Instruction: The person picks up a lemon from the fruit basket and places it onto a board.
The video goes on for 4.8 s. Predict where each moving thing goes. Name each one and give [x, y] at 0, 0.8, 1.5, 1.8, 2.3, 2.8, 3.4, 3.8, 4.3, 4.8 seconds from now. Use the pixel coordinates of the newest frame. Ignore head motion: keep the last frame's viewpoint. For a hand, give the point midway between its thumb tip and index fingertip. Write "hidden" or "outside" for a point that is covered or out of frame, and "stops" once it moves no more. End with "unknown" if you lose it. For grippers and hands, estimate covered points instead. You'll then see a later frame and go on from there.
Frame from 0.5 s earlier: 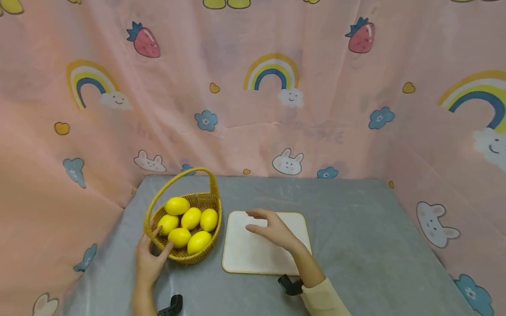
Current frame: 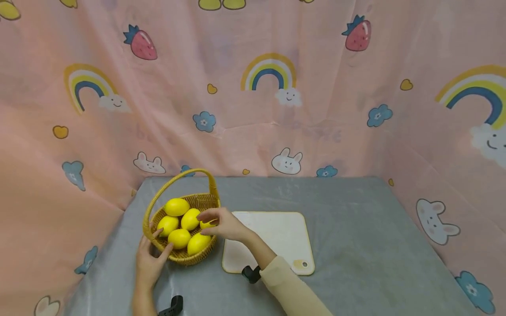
yellow lemon: [198, 243] [193, 245] [192, 246] [195, 239] [234, 213] [282, 214] [292, 217] [292, 219] stops
right hand: [207, 225] [199, 244] [195, 247] [197, 236] [238, 209] [284, 209] [293, 211] [292, 212] [289, 207] [247, 200]

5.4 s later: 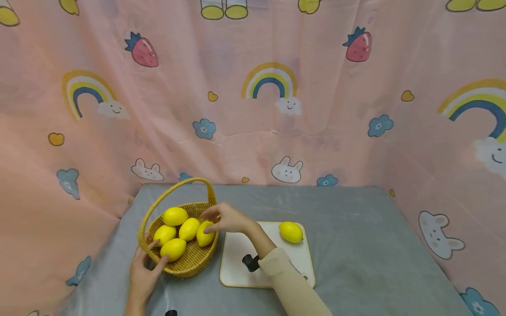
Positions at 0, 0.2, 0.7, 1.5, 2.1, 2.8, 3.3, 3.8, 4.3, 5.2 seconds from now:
yellow lemon: [206, 233] [205, 234] [204, 235] [200, 242] [197, 249] [191, 256] [189, 256] [195, 240] [204, 231] [225, 226]
right hand: [210, 223] [206, 226] [204, 232] [206, 236] [199, 246] [195, 255] [192, 256] [197, 238] [206, 227] [228, 221]

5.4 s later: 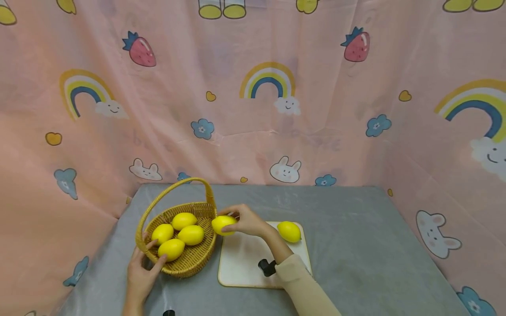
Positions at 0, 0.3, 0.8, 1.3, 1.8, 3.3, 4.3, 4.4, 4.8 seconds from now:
yellow lemon: [225, 226] [230, 225] [236, 227] [246, 228] [251, 230] [258, 234] [262, 230] stops
right hand: [227, 221] [232, 222] [239, 223] [248, 224] [253, 225] [260, 232] [250, 219] [248, 218] [237, 215]

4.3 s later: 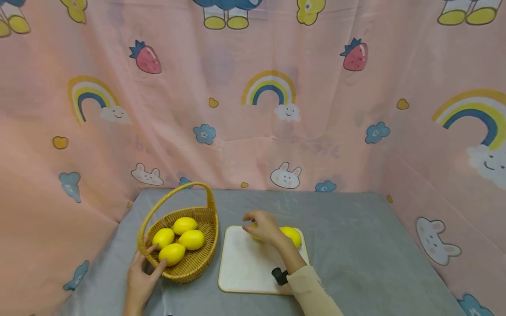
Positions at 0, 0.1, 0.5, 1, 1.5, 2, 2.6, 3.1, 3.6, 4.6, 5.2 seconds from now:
yellow lemon: [191, 240] [191, 240] [191, 240] [191, 240] [191, 240] [190, 240] [191, 250] [191, 251] [195, 239] [221, 226] [231, 230]
right hand: [250, 223] [249, 223] [238, 219] [202, 233] [203, 235] [198, 239] [195, 250] [194, 250] [198, 239] [224, 223] [234, 228]

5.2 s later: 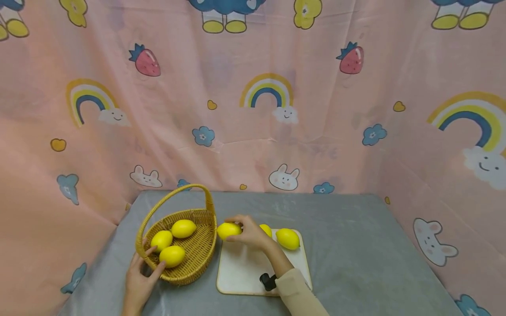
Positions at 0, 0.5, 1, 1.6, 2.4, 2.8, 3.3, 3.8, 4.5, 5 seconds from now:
yellow lemon: [229, 232] [231, 236] [232, 238] [232, 239] stops
right hand: [232, 229] [234, 234] [235, 236] [236, 238] [233, 232] [229, 225] [207, 230] [187, 245] [178, 254] [176, 258]

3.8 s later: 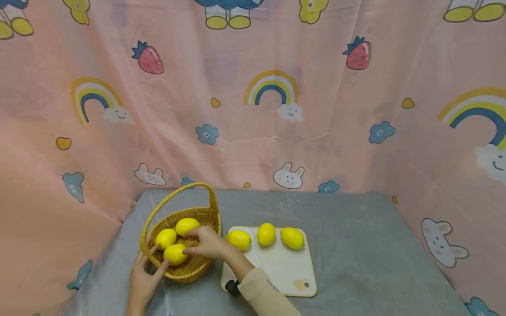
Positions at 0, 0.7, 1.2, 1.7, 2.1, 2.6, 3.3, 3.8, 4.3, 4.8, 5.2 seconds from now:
yellow lemon: [176, 255] [174, 255] [176, 259] [177, 261] [179, 257] [188, 250] [233, 242] [251, 249] [272, 259] [281, 264] [286, 266]
right hand: [191, 243] [182, 253] [180, 256] [179, 258] [180, 254] [190, 244] [235, 236] [254, 242] [274, 251] [283, 256] [287, 259]

